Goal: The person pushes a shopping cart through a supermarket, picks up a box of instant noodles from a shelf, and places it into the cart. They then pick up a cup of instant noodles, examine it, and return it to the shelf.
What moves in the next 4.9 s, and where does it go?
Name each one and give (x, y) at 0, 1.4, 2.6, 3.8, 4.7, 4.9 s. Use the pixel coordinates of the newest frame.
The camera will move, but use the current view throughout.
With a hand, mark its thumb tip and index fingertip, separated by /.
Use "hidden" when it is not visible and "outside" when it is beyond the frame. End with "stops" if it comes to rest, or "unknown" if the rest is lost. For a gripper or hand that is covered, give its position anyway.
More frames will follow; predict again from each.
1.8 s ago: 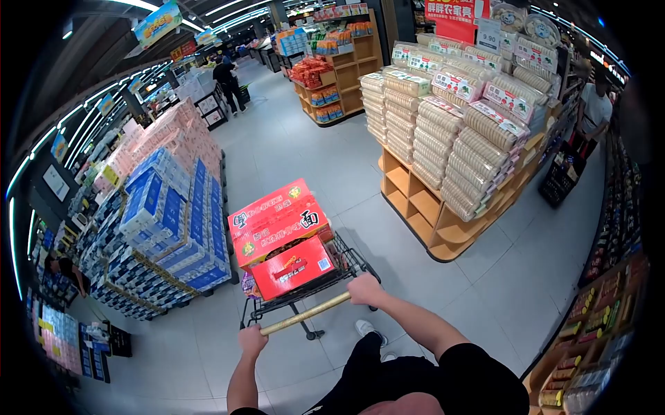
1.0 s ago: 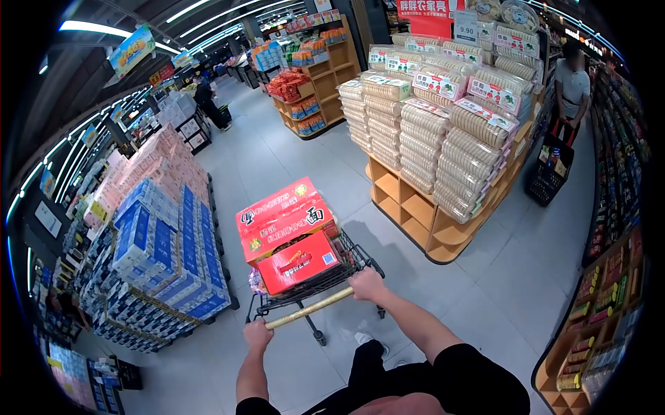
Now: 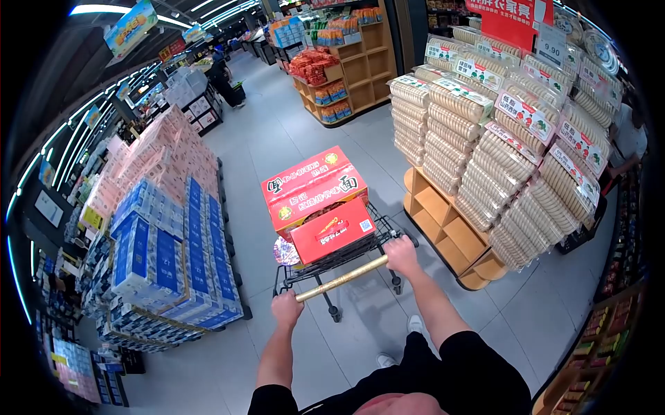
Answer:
shopping cart with gold handle: (332, 256) (310, 159) (295, 115) (280, 105) (264, 91) (265, 96)
small red box with carry handle: (332, 232) (309, 143) (294, 109) (280, 98) (264, 87) (264, 92)
purple instant noodle cup: (286, 251) (277, 160) (269, 120) (259, 111) (248, 95) (247, 99)
left hand: (297, 301)/(294, 300) (287, 194)/(284, 194) (306, 130)/(305, 133) (289, 108)/(288, 110) (272, 100)/(271, 102) (269, 99)/(268, 101)
right hand: (390, 257)/(390, 254) (349, 158)/(346, 152) (300, 116)/(299, 112) (278, 45)/(282, 48) (268, 83)/(269, 82) (273, 96)/(277, 97)

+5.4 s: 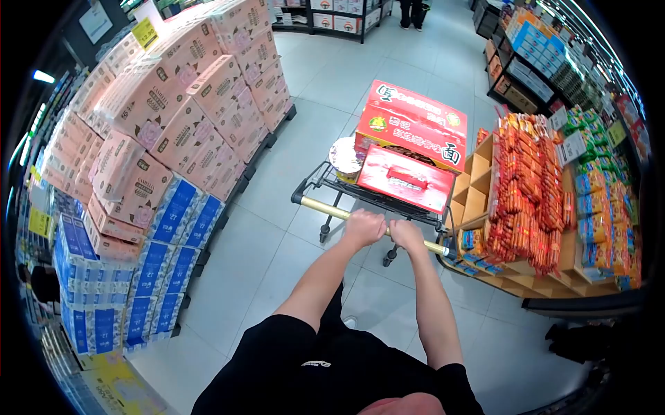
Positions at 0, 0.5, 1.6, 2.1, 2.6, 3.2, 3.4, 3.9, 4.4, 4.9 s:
shopping cart with gold handle: (390, 195) (403, 135) (425, 75) (430, 60) (431, 51) (432, 40) (433, 39) (433, 31) (436, 29) (448, 30)
small red box with carry handle: (406, 179) (421, 122) (436, 68) (442, 54) (443, 45) (444, 38) (443, 36) (440, 30) (444, 28) (455, 31)
purple instant noodle cup: (346, 156) (368, 104) (402, 53) (409, 42) (411, 36) (417, 27) (420, 24) (424, 18) (432, 17) (448, 20)
left hand: (383, 220)/(376, 224) (405, 150)/(399, 155) (423, 82)/(420, 84) (430, 65)/(426, 67) (408, 45)/(402, 48) (410, 36)/(404, 40) (410, 33)/(404, 36) (409, 23)/(406, 24) (417, 19)/(415, 20) (432, 20)/(429, 21)
right hand: (392, 222)/(394, 232) (410, 151)/(413, 166) (425, 87)/(426, 97) (432, 74)/(433, 81) (436, 66)/(436, 71) (430, 49)/(434, 55) (429, 42)/(431, 49) (421, 33)/(422, 37) (433, 40)/(437, 45) (443, 40)/(444, 43)

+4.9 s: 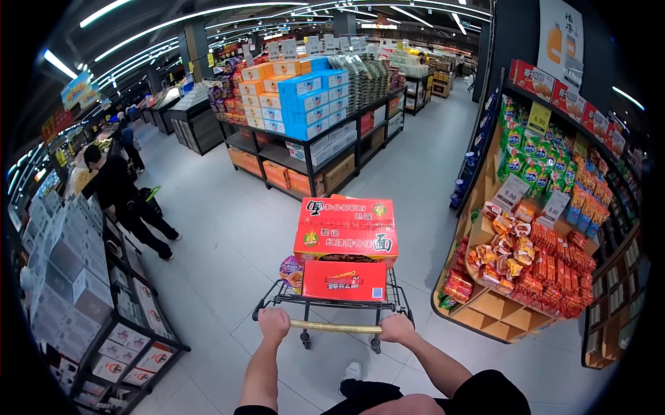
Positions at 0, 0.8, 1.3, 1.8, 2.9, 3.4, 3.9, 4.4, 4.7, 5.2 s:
shopping cart with gold handle: (337, 299) (332, 235) (336, 203) (352, 184) (387, 147) (395, 135) (403, 126) (411, 119) (414, 116) (419, 110)
small red box with carry handle: (344, 281) (340, 221) (346, 192) (361, 175) (393, 140) (402, 130) (408, 121) (415, 115) (417, 112) (423, 106)
purple instant noodle cup: (292, 272) (300, 208) (311, 181) (330, 163) (368, 133) (378, 123) (387, 116) (395, 109) (399, 106) (406, 102)
left hand: (283, 312)/(282, 317) (284, 238)/(281, 243) (301, 217)/(294, 214) (318, 195)/(310, 194) (356, 154)/(354, 155) (369, 140)/(367, 141) (379, 130)/(377, 131) (389, 122)/(387, 123) (392, 119)/(391, 120) (400, 112)/(399, 113)
right hand: (384, 335)/(386, 331) (358, 275)/(363, 274) (358, 240)/(362, 241) (373, 216)/(376, 216) (405, 165)/(407, 164) (413, 150)/(414, 149) (419, 140)/(420, 138) (426, 132)/(427, 131) (428, 127)/(429, 126) (433, 120)/(433, 119)

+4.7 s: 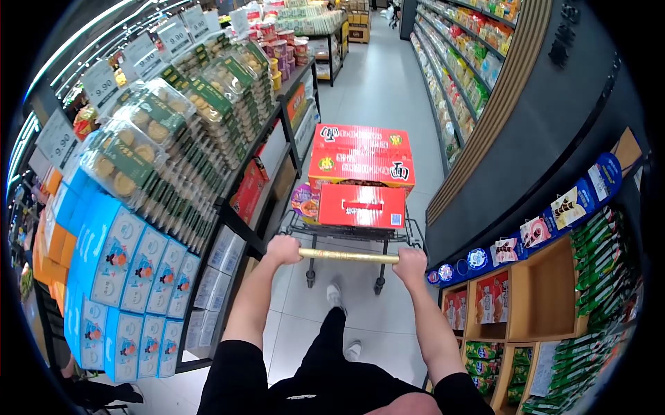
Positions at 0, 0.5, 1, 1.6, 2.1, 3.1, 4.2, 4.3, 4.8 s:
shopping cart with gold handle: (353, 225) (361, 174) (367, 140) (378, 111) (381, 94) (379, 71) (381, 66) stops
small red box with carry handle: (362, 206) (367, 152) (373, 120) (384, 94) (386, 77) (383, 59) (383, 58) stops
purple instant noodle cup: (306, 200) (315, 129) (335, 92) (363, 69) (362, 57) (363, 42) (368, 35) stops
left hand: (298, 257)/(295, 254) (311, 192)/(309, 191) (325, 150)/(324, 150) (350, 119)/(347, 120) (357, 98)/(354, 99) (360, 74)/(358, 75) (361, 70)/(360, 70) stops
right hand: (398, 260)/(402, 259) (401, 198)/(402, 197) (402, 157)/(403, 156) (412, 122)/(413, 121) (412, 101)/(412, 99) (368, 18)/(373, 18) (388, 64)/(388, 65) (387, 63)/(386, 65) (389, 58)/(388, 59)

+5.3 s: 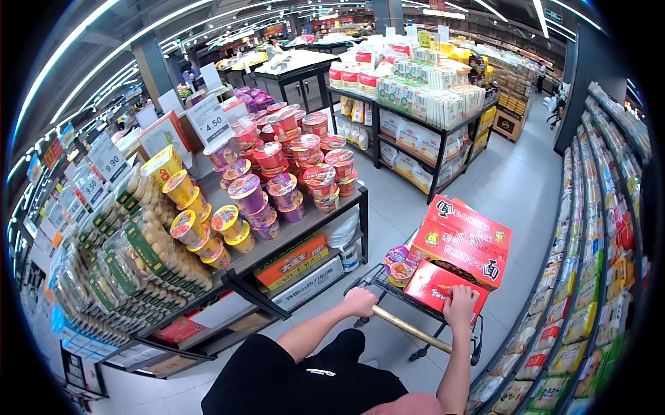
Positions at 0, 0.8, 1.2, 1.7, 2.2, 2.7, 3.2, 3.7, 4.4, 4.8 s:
small red box with carry handle: (443, 290) (450, 329) outside outside outside outside hidden hidden hidden hidden
left hand: (368, 310)/(367, 308) (373, 311)/(371, 306) (372, 310)/(380, 304) outside outside outside unknown
right hand: (449, 297)/(452, 292) (470, 349)/(471, 349) outside outside unknown

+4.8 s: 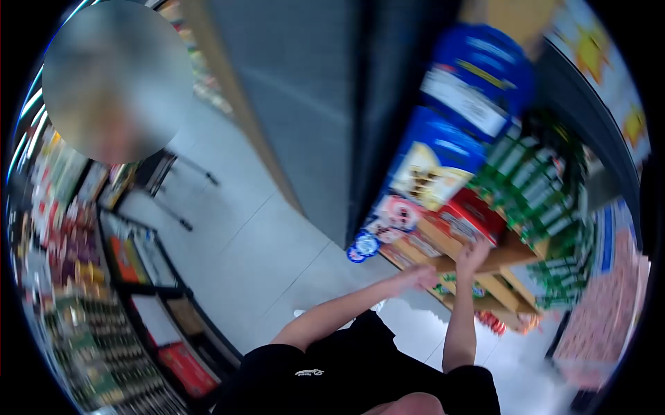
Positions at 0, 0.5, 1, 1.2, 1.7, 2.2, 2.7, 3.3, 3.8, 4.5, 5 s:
purple instant noodle cup: (116, 171) (116, 171) (116, 171) (116, 171) (116, 171) (116, 171) (116, 171) (120, 175) (121, 176) (107, 176) (102, 167)
left hand: (429, 265)/(435, 272) (234, 255)/(240, 253) (187, 211)/(192, 210) (164, 214)/(167, 211) (139, 213)/(141, 211) (94, 190)/(96, 188) (108, 170)/(106, 172) (122, 169)/(111, 169) (117, 172)/(109, 166) (100, 167)/(91, 168) (86, 158)/(87, 167)
right hand: (465, 244)/(470, 235) (336, 285)/(337, 289) (279, 243)/(282, 246) (262, 219)/(264, 222) (166, 164)/(166, 166) (108, 160)/(108, 161) (116, 157)/(119, 159) (116, 163)/(118, 164) (120, 161)/(121, 164) (106, 162)/(107, 170) (99, 161)/(96, 167)

